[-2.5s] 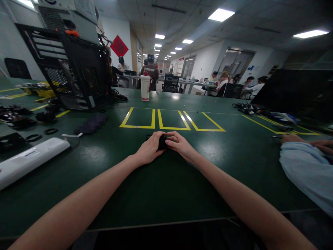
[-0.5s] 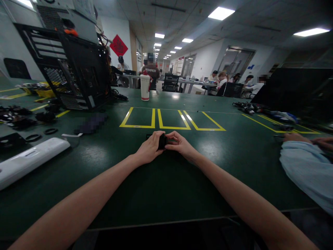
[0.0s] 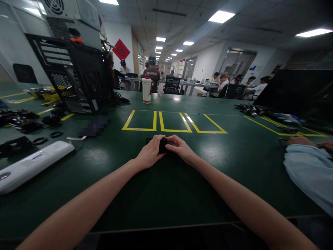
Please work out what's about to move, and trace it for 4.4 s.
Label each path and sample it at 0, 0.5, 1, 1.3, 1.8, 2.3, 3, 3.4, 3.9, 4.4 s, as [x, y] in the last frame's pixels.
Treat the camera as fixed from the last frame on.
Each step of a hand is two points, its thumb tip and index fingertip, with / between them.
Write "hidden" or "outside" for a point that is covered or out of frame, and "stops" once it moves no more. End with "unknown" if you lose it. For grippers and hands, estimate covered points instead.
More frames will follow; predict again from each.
small black plastic component: [162, 146] [162, 144] [162, 142] [162, 141] [162, 143] [162, 144] [161, 145] [161, 145] [162, 145] [155, 145]
left hand: [164, 152]/[166, 137] [164, 151]/[166, 135] [162, 151]/[165, 133] [163, 150]/[165, 133] [164, 150]/[165, 134] [164, 152]/[166, 136] [164, 153]/[165, 137] [163, 153]/[165, 137] [163, 153]/[164, 137] [160, 151]/[157, 136]
right hand: [167, 146]/[166, 139] [167, 143]/[167, 138] [167, 144]/[168, 137] [168, 142]/[166, 136] [167, 142]/[165, 136] [167, 144]/[167, 140] [167, 144]/[166, 140] [167, 147]/[167, 140] [168, 150]/[166, 141] [168, 154]/[167, 142]

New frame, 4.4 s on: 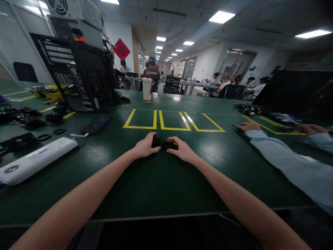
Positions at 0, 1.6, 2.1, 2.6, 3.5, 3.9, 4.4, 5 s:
small black plastic component: [156, 142] hidden hidden [101, 170] [162, 135] [162, 139] stops
right hand: [168, 151]/[167, 139] [198, 183]/[194, 175] [200, 186]/[196, 181] [185, 171]/[180, 165] [167, 135]/[165, 131] [167, 141]/[166, 136] stops

